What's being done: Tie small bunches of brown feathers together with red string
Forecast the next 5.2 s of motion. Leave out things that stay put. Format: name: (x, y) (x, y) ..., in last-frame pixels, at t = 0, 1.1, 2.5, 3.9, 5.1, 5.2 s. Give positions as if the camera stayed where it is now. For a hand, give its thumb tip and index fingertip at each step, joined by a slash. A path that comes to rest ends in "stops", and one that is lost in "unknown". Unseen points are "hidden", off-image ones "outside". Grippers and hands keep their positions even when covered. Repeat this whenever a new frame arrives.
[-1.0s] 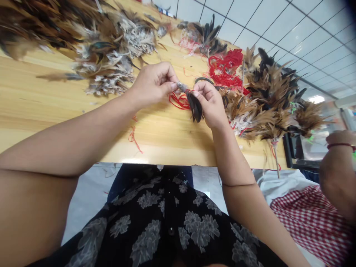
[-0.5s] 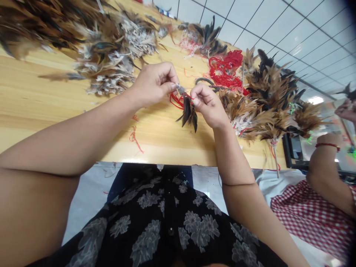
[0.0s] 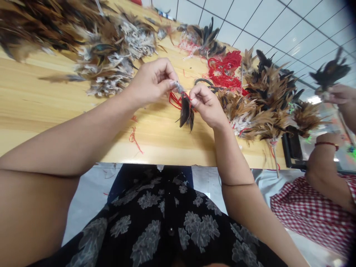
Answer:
black feather bunch: (186, 108) (197, 80) (170, 73) hidden hidden hidden
left hand: (183, 84)/(170, 81) (189, 102)/(183, 99) (181, 94)/(177, 91) (205, 45)/(201, 43) (163, 90)/(166, 93) (158, 92)/(161, 96)
right hand: (180, 94)/(192, 100) (183, 82)/(196, 93) (171, 99)/(171, 100) (174, 107)/(166, 102) (201, 89)/(200, 86) (202, 90)/(201, 86)

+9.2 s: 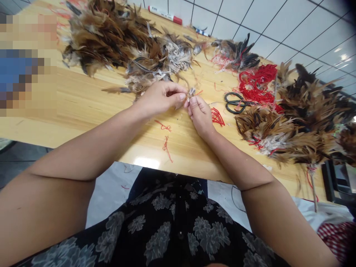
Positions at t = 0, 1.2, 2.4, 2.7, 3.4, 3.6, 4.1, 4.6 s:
small brown feather bunch: (190, 94) (188, 96) (207, 86) (191, 98) (181, 102) (182, 100) (190, 98) (185, 98)
left hand: (186, 98)/(184, 99) (190, 93)/(184, 98) (175, 81)/(169, 78) (195, 97)/(191, 96) (182, 77)/(172, 81) (183, 83)/(178, 88) (191, 97)/(185, 96) (184, 95)/(182, 94)
right hand: (187, 88)/(185, 107) (185, 92)/(183, 105) (205, 87)/(188, 98) (186, 98)/(181, 108) (181, 99)/(182, 99) (178, 102)/(179, 103) (186, 98)/(184, 104) (179, 100)/(179, 103)

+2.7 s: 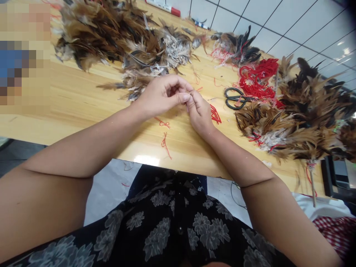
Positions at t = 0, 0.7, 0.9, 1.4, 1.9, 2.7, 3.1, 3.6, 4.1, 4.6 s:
small brown feather bunch: (190, 93) (180, 98) (180, 96) (189, 93) (184, 94) (195, 81) (194, 80) (185, 86) (189, 83) (189, 82)
left hand: (194, 92)/(190, 91) (180, 71)/(171, 75) (182, 78)/(176, 83) (190, 91)/(184, 91) (182, 90)/(181, 89) (171, 100)/(173, 103) (184, 82)/(173, 79) (187, 95)/(176, 92) (180, 75)/(168, 72) (160, 87)/(163, 87)
right hand: (185, 93)/(180, 103) (180, 95)/(181, 94) (177, 97)/(178, 99) (185, 93)/(183, 100) (177, 95)/(178, 99) (187, 87)/(188, 95) (187, 87)/(187, 95) (180, 95)/(182, 100) (183, 90)/(186, 98) (184, 89)/(187, 98)

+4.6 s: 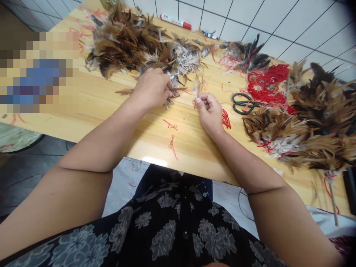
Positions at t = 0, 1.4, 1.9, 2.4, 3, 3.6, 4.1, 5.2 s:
left hand: (170, 93)/(173, 92) (194, 98)/(185, 93) (198, 99)/(187, 92) (190, 92)/(184, 89) (185, 99)/(184, 102) (186, 96)/(185, 100) (185, 97)/(187, 99) (193, 94)/(189, 97)

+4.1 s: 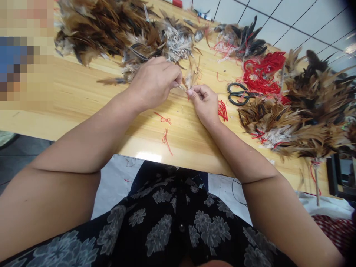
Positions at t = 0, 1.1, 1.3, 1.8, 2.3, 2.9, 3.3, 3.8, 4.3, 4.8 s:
small brown feather bunch: (190, 79) (195, 76) (191, 78) (188, 79) (187, 81) (193, 75) (189, 77) (184, 76) (183, 74) (190, 77)
left hand: (178, 87)/(180, 89) (186, 83)/(182, 86) (188, 89)/(184, 91) (183, 88)/(181, 91) (183, 90)/(181, 94) (180, 68)/(171, 72) unknown
right hand: (182, 85)/(186, 95) (190, 79)/(191, 90) (184, 81)/(189, 93) (180, 85)/(187, 96) (179, 88)/(183, 95) (185, 81)/(190, 94) (182, 90)/(188, 96) (179, 92)/(181, 99) (177, 88)/(180, 94) (183, 84)/(191, 96)

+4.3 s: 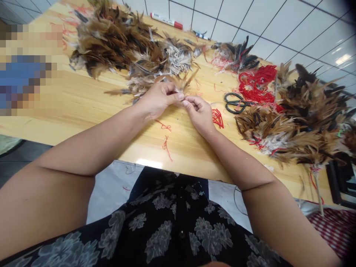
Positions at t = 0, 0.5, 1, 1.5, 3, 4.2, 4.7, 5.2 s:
small brown feather bunch: (182, 86) (189, 88) (193, 85) (192, 85) (185, 90) (195, 84) (190, 88) (189, 94)
left hand: (192, 98)/(176, 98) (189, 88)/(180, 89) (161, 78)/(159, 80) (153, 80)/(152, 80) (179, 99)/(177, 99) (177, 111)/(177, 111) (181, 99)/(181, 102) (183, 101)/(181, 102)
right hand: (177, 98)/(179, 103) (183, 95)/(190, 105) (186, 91)/(192, 103) (182, 93)/(190, 105) (177, 94)/(186, 106) (185, 90)/(190, 101) (180, 93)/(189, 105) (175, 100)/(184, 107)

